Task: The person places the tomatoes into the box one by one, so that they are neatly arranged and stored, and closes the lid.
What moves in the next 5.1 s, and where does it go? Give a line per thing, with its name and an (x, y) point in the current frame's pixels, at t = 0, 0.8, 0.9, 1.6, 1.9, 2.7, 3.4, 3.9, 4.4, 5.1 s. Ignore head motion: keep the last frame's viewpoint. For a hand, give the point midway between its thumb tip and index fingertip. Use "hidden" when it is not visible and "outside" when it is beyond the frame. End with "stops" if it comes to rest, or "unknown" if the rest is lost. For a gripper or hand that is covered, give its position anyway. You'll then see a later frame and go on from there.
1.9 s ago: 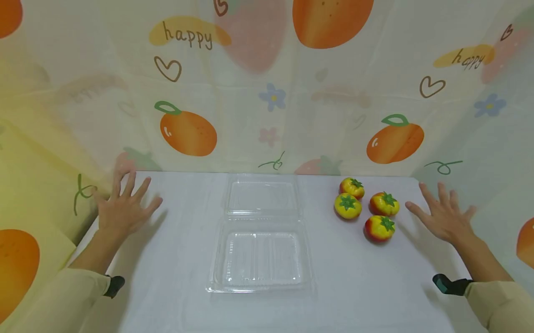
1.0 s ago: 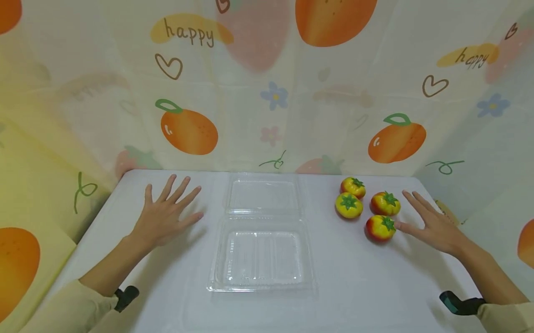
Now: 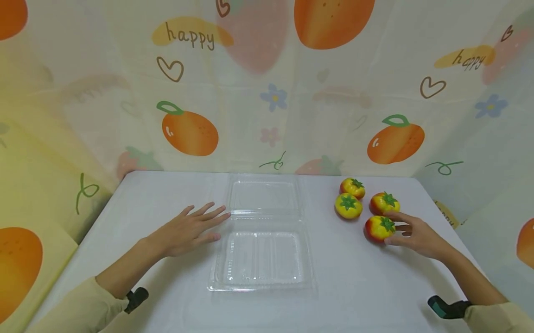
yellow-red tomato: (380, 228) (372, 225) (369, 223) (336, 215) (321, 216) (283, 223) (254, 233) (243, 235) (240, 238) (244, 241)
right hand: (377, 226) (367, 222) (364, 220) (333, 213) (317, 214) (277, 222) (247, 233) (236, 236) (233, 236) (258, 217)

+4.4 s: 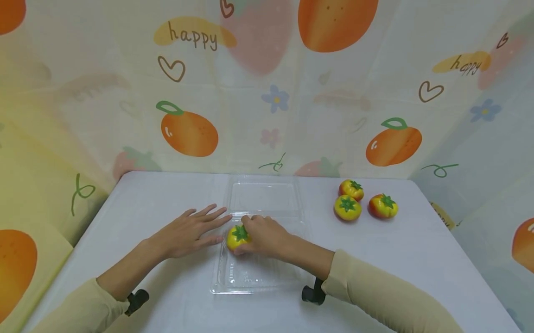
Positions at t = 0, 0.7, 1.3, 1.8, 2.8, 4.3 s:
yellow-red tomato: (383, 206) (383, 206) (383, 206) (383, 206) (384, 207) (382, 192)
right hand: (234, 238) (259, 219) (336, 181) (376, 178) (377, 201) (372, 188)

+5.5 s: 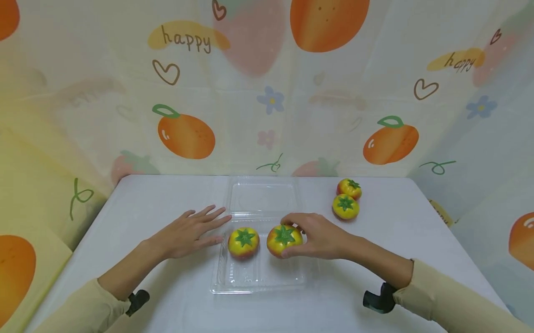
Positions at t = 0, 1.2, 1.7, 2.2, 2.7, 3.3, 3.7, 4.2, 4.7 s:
yellow-red tomato: (285, 241) (250, 268) stops
right hand: (276, 240) (241, 268) (237, 267) (235, 267) (268, 243) (328, 196) (339, 201) (342, 206) (343, 206)

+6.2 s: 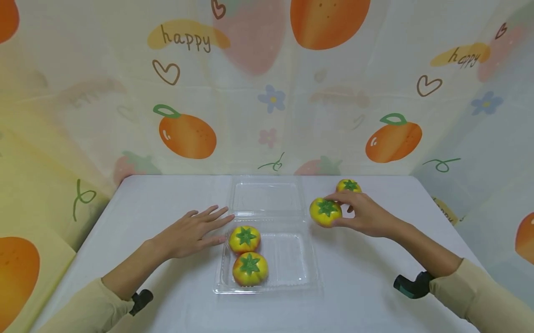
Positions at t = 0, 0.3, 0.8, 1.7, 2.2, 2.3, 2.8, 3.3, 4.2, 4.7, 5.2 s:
yellow-red tomato: (325, 212) (311, 218) (295, 252) (294, 266) stops
yellow-red tomato: (349, 189) (349, 189) (349, 189) (349, 189) (349, 189) (349, 189) (349, 189) (349, 189) (348, 191) (346, 194) (331, 201)
right hand: (321, 212) (307, 220) (291, 250) (291, 265) (298, 229) (303, 215) (333, 185) (341, 187) (344, 190) (343, 193) (328, 201)

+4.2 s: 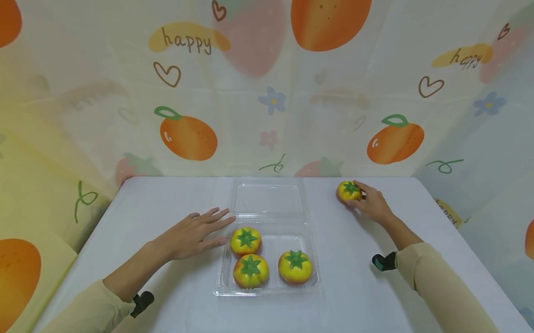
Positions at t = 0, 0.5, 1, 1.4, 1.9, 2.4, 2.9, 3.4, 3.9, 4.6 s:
yellow-red tomato: (349, 192) (348, 196) (333, 202) (320, 203) (300, 217) (290, 231) (286, 238) (286, 240) (291, 240) (293, 240)
right hand: (345, 191) (344, 195) (329, 203) (315, 203) (296, 216) (285, 230) (282, 236) (282, 240) (287, 234) (302, 193)

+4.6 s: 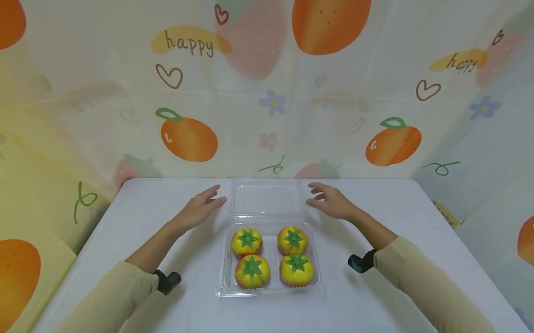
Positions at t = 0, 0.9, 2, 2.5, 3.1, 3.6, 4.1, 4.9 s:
clear plastic box lid: (266, 200) (267, 199) (268, 187) (270, 181) (271, 183) (272, 193) (273, 214) (271, 239)
left hand: (219, 192) (221, 184) (218, 171) (222, 175) (222, 183) (221, 197) (218, 220) (217, 245)
right hand: (302, 194) (298, 183) (302, 173) (305, 172) (311, 180) (316, 197) (320, 224) (319, 249)

